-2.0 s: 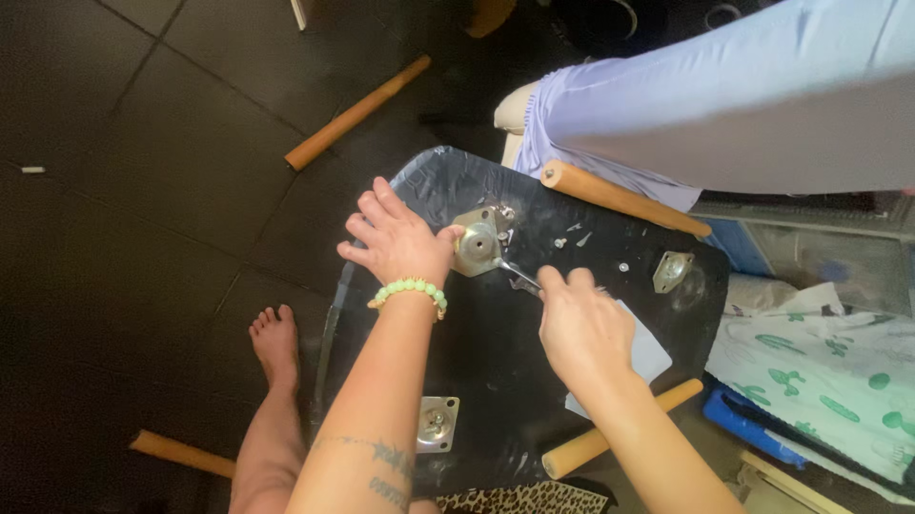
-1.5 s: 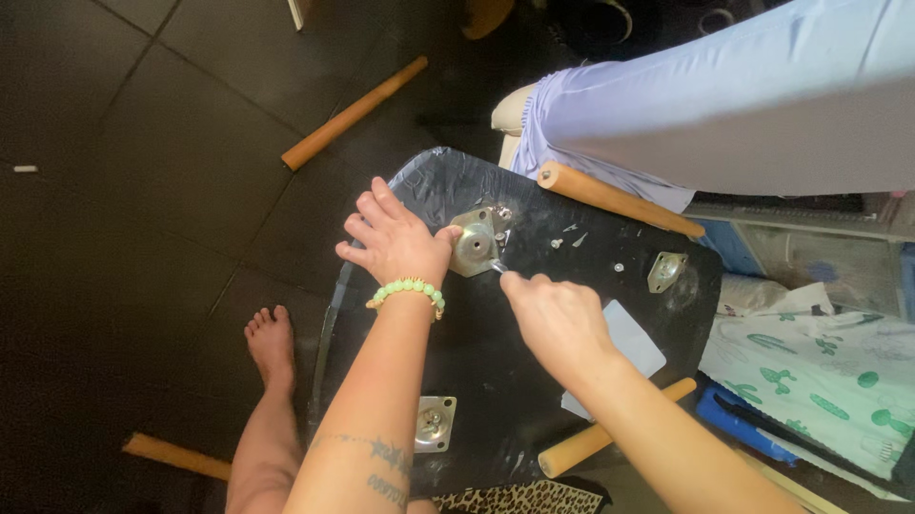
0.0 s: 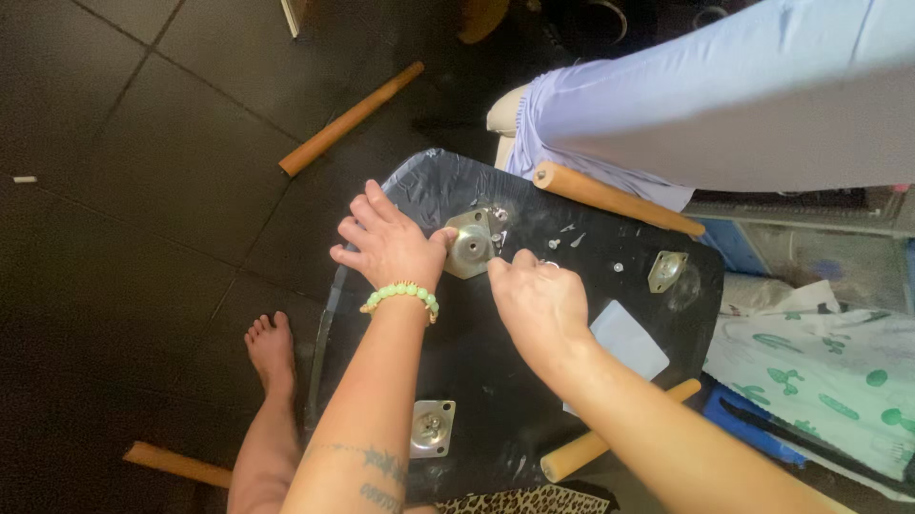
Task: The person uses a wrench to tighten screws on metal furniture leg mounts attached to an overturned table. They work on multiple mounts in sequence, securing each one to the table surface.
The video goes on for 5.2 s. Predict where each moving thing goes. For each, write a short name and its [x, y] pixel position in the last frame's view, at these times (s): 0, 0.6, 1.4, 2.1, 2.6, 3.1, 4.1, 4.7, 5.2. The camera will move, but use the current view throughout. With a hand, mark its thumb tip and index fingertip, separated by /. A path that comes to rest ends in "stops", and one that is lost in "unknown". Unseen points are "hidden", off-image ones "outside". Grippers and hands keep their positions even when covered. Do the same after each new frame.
large silver combination wrench: [503, 263] [521, 285] [519, 261] [538, 275] [538, 268] [537, 284] [535, 267] [521, 267] [531, 259]
right hand: [517, 285]/[511, 283] [543, 307]/[537, 295] [531, 295]/[536, 290] [555, 297]/[550, 288] [555, 304]/[549, 291] [545, 307]/[541, 295] [550, 280]/[556, 273] [541, 281]/[540, 282] [560, 277]/[545, 261]

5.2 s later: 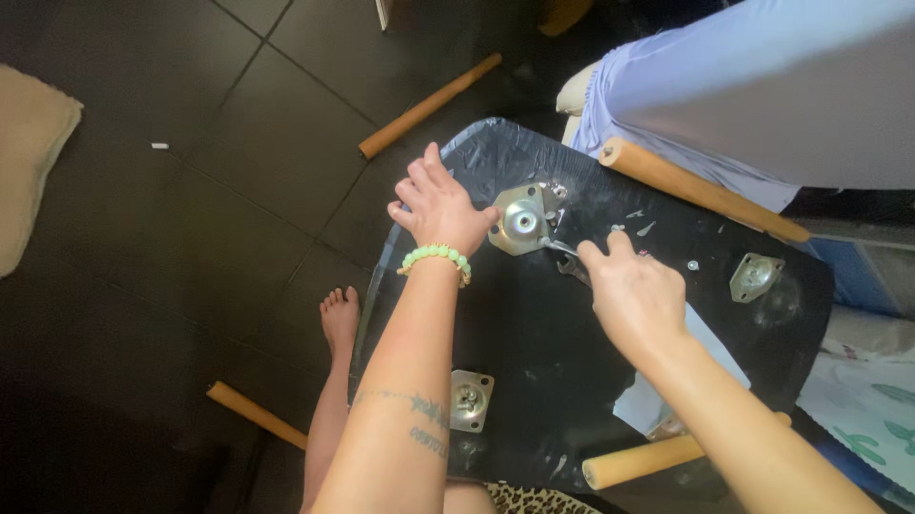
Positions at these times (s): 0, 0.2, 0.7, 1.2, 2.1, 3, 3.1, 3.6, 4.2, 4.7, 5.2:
large silver combination wrench: [578, 256] [581, 251] [570, 242] [579, 259] [563, 244] [579, 263] [583, 270] [580, 247] [579, 270] [577, 260] [578, 245]
right hand: [606, 278]/[592, 260] [598, 287]/[602, 262] [593, 257]/[594, 252] [585, 272]/[596, 260] [581, 254]/[585, 257] [599, 283]/[596, 269] [595, 288]/[600, 276] [601, 258]/[600, 255] [597, 291]/[586, 271] [602, 285]/[595, 271] [606, 259]/[606, 259]

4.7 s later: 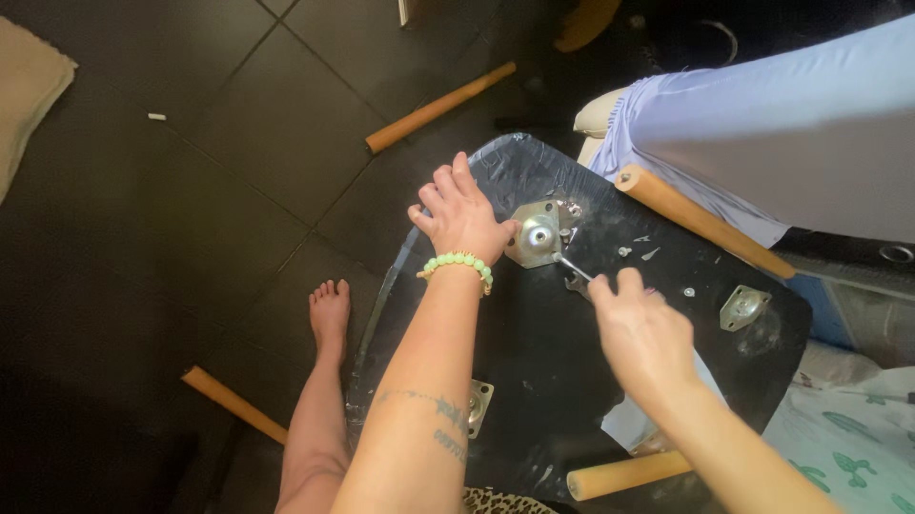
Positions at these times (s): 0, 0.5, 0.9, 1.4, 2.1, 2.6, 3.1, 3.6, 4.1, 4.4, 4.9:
large silver combination wrench: [588, 278] [589, 264] [675, 246] [553, 303] stops
small silver open-ended wrench: [583, 290] [583, 290] [583, 290] [615, 298] [580, 277] [592, 269] [621, 251] [606, 239] [596, 236] [591, 228] [583, 216]
left hand: [518, 228]/[453, 155] [520, 224]/[456, 151] [521, 221]/[460, 148] [520, 223]/[459, 143] [521, 218]/[458, 132] [525, 214]/[461, 132] [525, 212]/[461, 132] [522, 210]/[460, 129] [524, 206]/[460, 127] [520, 204]/[460, 124] [516, 203]/[455, 122]
right hand: [614, 307]/[607, 293] [619, 282]/[618, 282] [688, 276]/[685, 262] [590, 313]/[606, 298] [569, 285]/[573, 281] [582, 273]/[580, 266] [613, 250]/[605, 242] [614, 249]/[589, 239] [600, 246]/[591, 245] [588, 251]/[584, 254] [593, 222]/[578, 219]

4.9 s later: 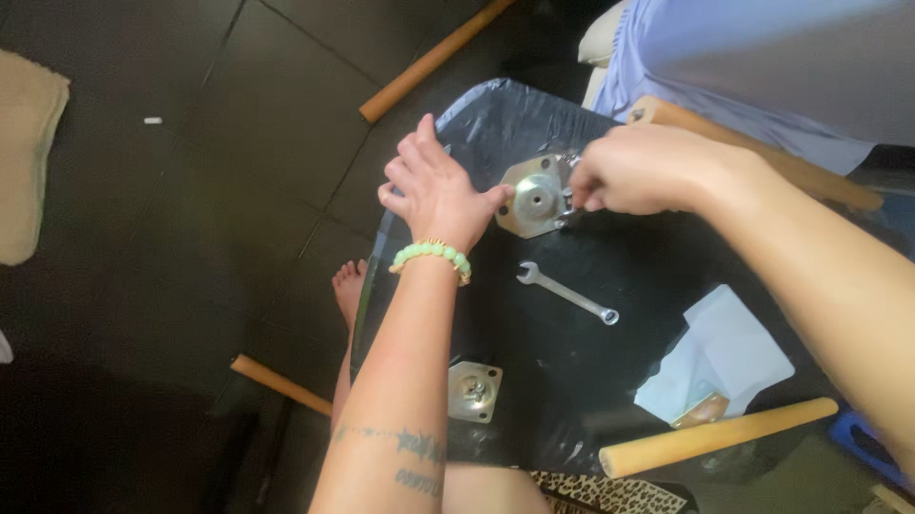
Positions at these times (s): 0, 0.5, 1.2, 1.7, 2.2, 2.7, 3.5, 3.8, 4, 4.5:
small silver open-ended wrench: [572, 203] [590, 210] [594, 235] [591, 231] [591, 211] [595, 228] [601, 255] [601, 251] [597, 246] [598, 227]
left hand: [508, 194]/[420, 118] [509, 193]/[417, 119] [507, 190]/[416, 115] [511, 188]/[422, 110] [513, 184]/[423, 107] [522, 182]/[429, 98] [522, 182]/[436, 90] [521, 182]/[435, 90] [519, 182]/[434, 88] [519, 178]/[438, 83]
right hand: [596, 203]/[580, 201] [603, 210]/[599, 208] [593, 231]/[589, 229] [590, 232]/[585, 223] [601, 220]/[594, 212] [538, 242]/[532, 224] [602, 272]/[611, 245] [603, 263]/[609, 236] [601, 259]/[600, 233] [604, 256]/[593, 231]

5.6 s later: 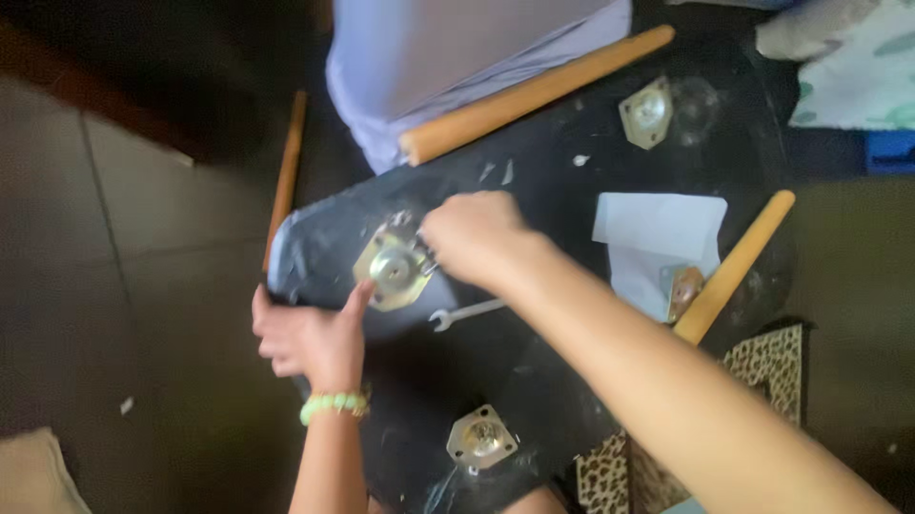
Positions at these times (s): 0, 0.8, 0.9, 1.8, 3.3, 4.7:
small silver open-ended wrench: [432, 258] [465, 285] [462, 286] [451, 297] hidden [413, 309]
left hand: [373, 283]/[251, 292] [359, 280]/[231, 292] [361, 279]/[231, 291] [368, 282]/[240, 288] [365, 297]/[248, 311] [346, 289]/[222, 291]
right hand: [448, 246]/[448, 248] [488, 318]/[474, 278] [481, 320]/[471, 280] [454, 313]/[456, 278] [393, 240]/[397, 239] [376, 405]/[344, 393]

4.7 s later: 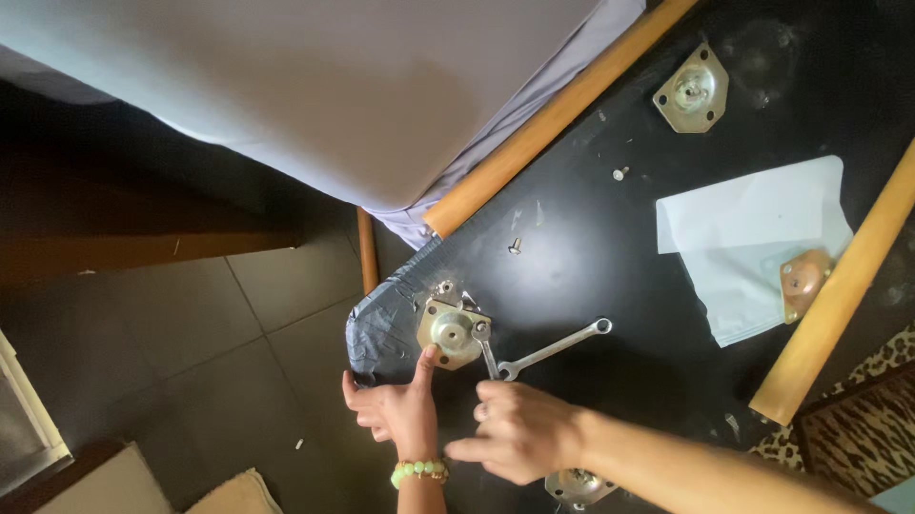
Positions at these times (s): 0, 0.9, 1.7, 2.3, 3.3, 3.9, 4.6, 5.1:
small silver open-ended wrench: [489, 358] [526, 323] [482, 304] hidden [495, 305] [489, 267] [487, 277] [460, 267]
left hand: [434, 347]/[342, 377] [435, 347]/[343, 378] [433, 353]/[340, 377] [427, 350]/[338, 385] [423, 345]/[332, 388] [417, 321]/[333, 357] [440, 298]/[345, 345] [432, 298]/[340, 350]
right hand: [483, 451]/[452, 449] [595, 269]/[581, 253] [402, 314]/[388, 303] [491, 368]/[505, 331] [499, 310]/[488, 298] [509, 285]/[511, 263] [511, 287]/[495, 272] [499, 283]/[481, 273]

